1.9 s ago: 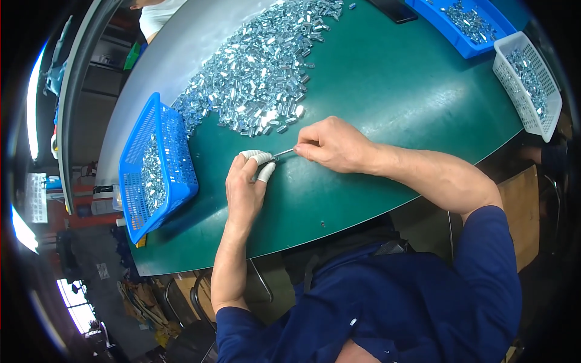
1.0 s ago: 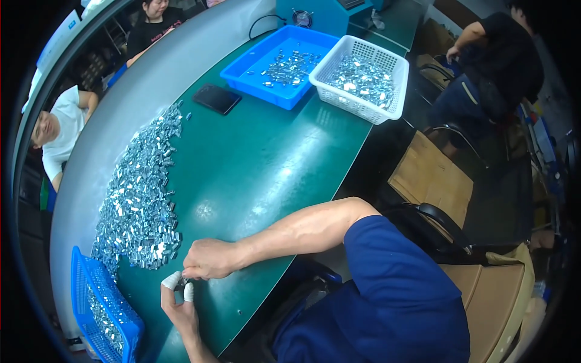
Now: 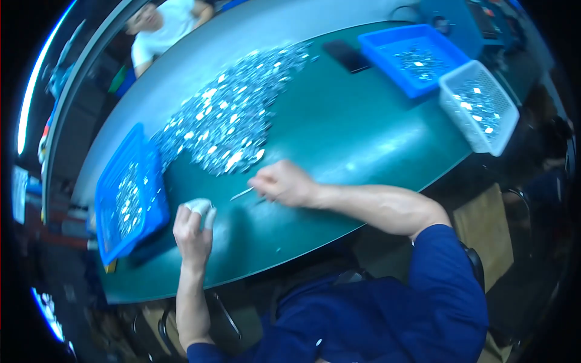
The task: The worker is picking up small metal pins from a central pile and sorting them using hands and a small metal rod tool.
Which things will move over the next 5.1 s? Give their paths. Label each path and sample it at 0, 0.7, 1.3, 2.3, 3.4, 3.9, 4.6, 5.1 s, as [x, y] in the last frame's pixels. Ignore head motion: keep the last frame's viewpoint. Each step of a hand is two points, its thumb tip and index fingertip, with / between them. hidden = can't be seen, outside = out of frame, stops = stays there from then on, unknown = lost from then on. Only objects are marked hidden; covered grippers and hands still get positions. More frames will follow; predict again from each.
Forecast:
thin metal rod tool: [242, 193] [237, 214] [239, 213] [244, 191] [250, 207] [251, 205] [252, 210] [242, 197]
handful of silver metal pins: [234, 156] [234, 146] [230, 155] [218, 180] stops
small silver metal pin: hidden hidden hidden [235, 201] [247, 210] [248, 208] [251, 213] [210, 214]
left hand: [209, 211]/[205, 206] [264, 162]/[257, 138] [246, 169]/[245, 157] [235, 205]/[231, 197] [251, 213]/[246, 207] [249, 214]/[243, 204] [255, 216]/[250, 207] [208, 218]/[204, 211]
right hand: [249, 184]/[262, 197] [249, 210]/[266, 206] [249, 209]/[267, 206] [254, 182]/[261, 184] [252, 207]/[273, 207] [258, 209]/[261, 201] [253, 210]/[265, 205] [251, 189]/[267, 205]

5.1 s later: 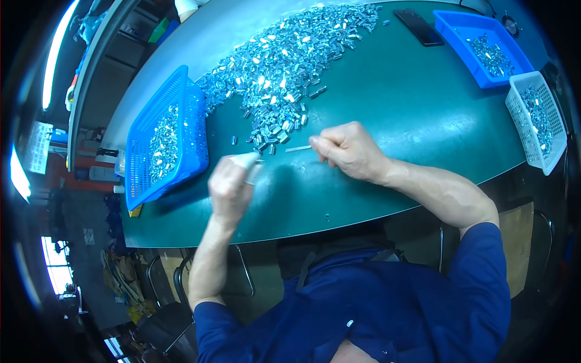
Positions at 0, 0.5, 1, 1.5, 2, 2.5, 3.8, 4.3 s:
small silver metal pin: [234, 140] [235, 136] [280, 150] [286, 155] [290, 161] [293, 160] hidden hidden
small silver metal pin: hidden hidden hidden hidden hidden hidden [254, 151] [255, 164]
left hand: [255, 165]/[252, 157] [231, 145]/[226, 139] [278, 159]/[274, 150] [286, 163]/[281, 157] [290, 168]/[286, 161] [295, 166]/[292, 158] [209, 149]/[202, 136] [259, 169]/[253, 161]
right hand: [310, 141]/[324, 162] [312, 139]/[321, 150] [314, 141]/[315, 145] [315, 138]/[315, 142] [310, 149]/[317, 154] [303, 150]/[314, 165] [315, 134]/[323, 149] [312, 152]/[320, 158]

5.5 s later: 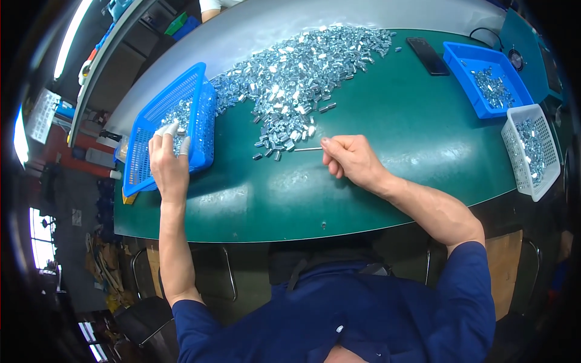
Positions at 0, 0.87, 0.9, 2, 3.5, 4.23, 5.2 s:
thin metal rod tool: [309, 149] [304, 165] [304, 165] [304, 156] [299, 168] [301, 158] [308, 155]
small silver metal pin: [257, 157] [292, 167] [292, 167] hidden hidden hidden hidden
small silver metal pin: hidden hidden hidden [272, 153] [297, 168] hidden hidden
left hand: [193, 141]/[188, 133] [291, 173]/[289, 165] [292, 173]/[290, 165] [228, 145]/[224, 132] [295, 174]/[291, 168] [242, 161]/[240, 156] [265, 170]/[262, 161]
right hand: [323, 141]/[327, 165] [316, 159]/[318, 162] [317, 159]/[318, 163] [318, 149]/[322, 168] [306, 168]/[312, 166] [312, 150]/[317, 172] [320, 148]/[326, 167]

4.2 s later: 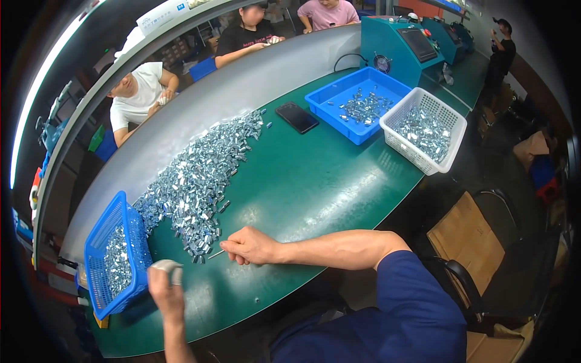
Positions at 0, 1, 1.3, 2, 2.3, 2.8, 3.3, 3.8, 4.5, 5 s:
thin metal rod tool: [216, 254] [220, 250] [219, 253] [220, 262] [223, 262] [227, 256] [233, 250] [234, 249] [226, 252] [220, 263]
small silver metal pin: hidden [195, 266] [198, 271] [212, 264] [216, 268] [223, 259] [231, 253] [219, 262] hidden hidden
small silver metal pin: hidden hidden [188, 260] [188, 260] [188, 260] [188, 260] [188, 260] [188, 260] [189, 263] [206, 259]
left hand: [174, 271]/[171, 268] [198, 272]/[192, 265] [199, 276]/[195, 268] [213, 268]/[210, 263] [218, 271]/[214, 266] [225, 262]/[222, 257] [231, 258]/[231, 252] [220, 265]/[215, 260] [193, 269]/[187, 258] [205, 260]/[207, 252]
right hand: [221, 245]/[234, 260] [226, 242]/[239, 254] [227, 248]/[239, 256] [226, 258]/[237, 266] [227, 256]/[238, 265] [226, 253]/[237, 257] [237, 252]/[235, 248] [232, 238]/[248, 250] [229, 240]/[241, 251] [227, 254]/[234, 257]

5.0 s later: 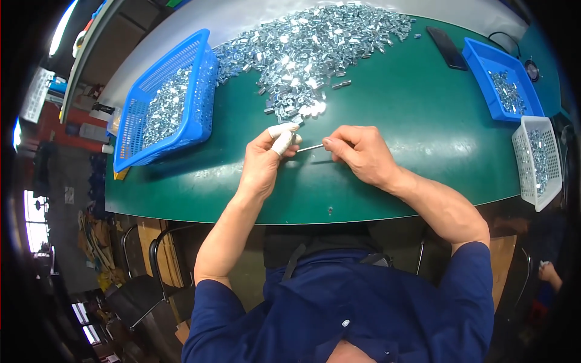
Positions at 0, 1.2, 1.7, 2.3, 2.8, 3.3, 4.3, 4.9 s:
thin metal rod tool: [310, 148] [321, 149] [318, 148] [324, 126] [312, 137] [310, 151] [316, 132] [313, 137]
small silver metal pin: [294, 135] [315, 152] [311, 151] hidden hidden hidden hidden hidden
small silver metal pin: [284, 131] [284, 131] [284, 131] [284, 131] [278, 144] [297, 154] hidden hidden
left hand: [290, 136]/[295, 127] [311, 156]/[311, 147] [311, 155]/[310, 148] [202, 114]/[198, 101] [275, 151]/[276, 138] [295, 160]/[293, 150] [207, 110]/[202, 96] [259, 136]/[269, 123]
right hand: [326, 141]/[329, 148] [323, 141]/[329, 158] [324, 140]/[330, 155] [339, 117]/[343, 143] [329, 134]/[333, 150] [325, 148]/[327, 151] [332, 130]/[333, 143] [328, 135]/[332, 148]

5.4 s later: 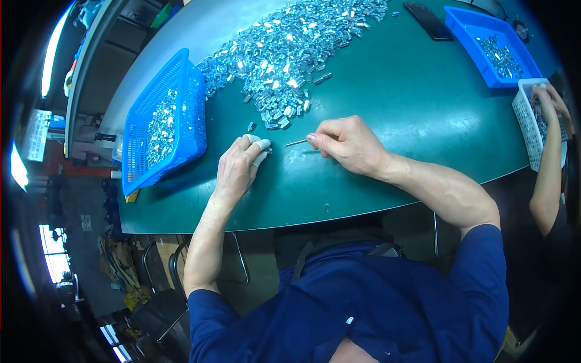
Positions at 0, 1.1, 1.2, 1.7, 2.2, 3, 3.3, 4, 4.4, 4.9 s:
thin metal rod tool: [297, 142] [306, 146] [306, 145] [311, 151] [311, 157] [324, 123] [318, 120] [301, 137] [303, 151] [308, 151]
small silver metal pin: [269, 150] [298, 149] [299, 147] [306, 155] [307, 161] [291, 148] hidden hidden hidden hidden
small silver metal pin: [251, 126] [251, 126] [251, 126] [251, 126] [251, 126] [251, 126] [251, 126] [286, 142] [297, 152] [300, 152]
left hand: [266, 156]/[268, 147] [302, 157]/[296, 149] [302, 157]/[298, 147] [307, 161]/[305, 155] [310, 167]/[310, 158] [291, 154]/[286, 147] [170, 126]/[162, 120] [285, 148]/[283, 138] [295, 157]/[294, 148] [304, 161]/[300, 150]
right hand: [310, 138]/[318, 148] [312, 139]/[318, 152] [312, 139]/[318, 151] [318, 149]/[321, 146] [318, 156]/[323, 153] [340, 110]/[342, 126] [334, 102]/[339, 122] [318, 134]/[322, 134] [313, 150]/[322, 150] [312, 150]/[326, 158]

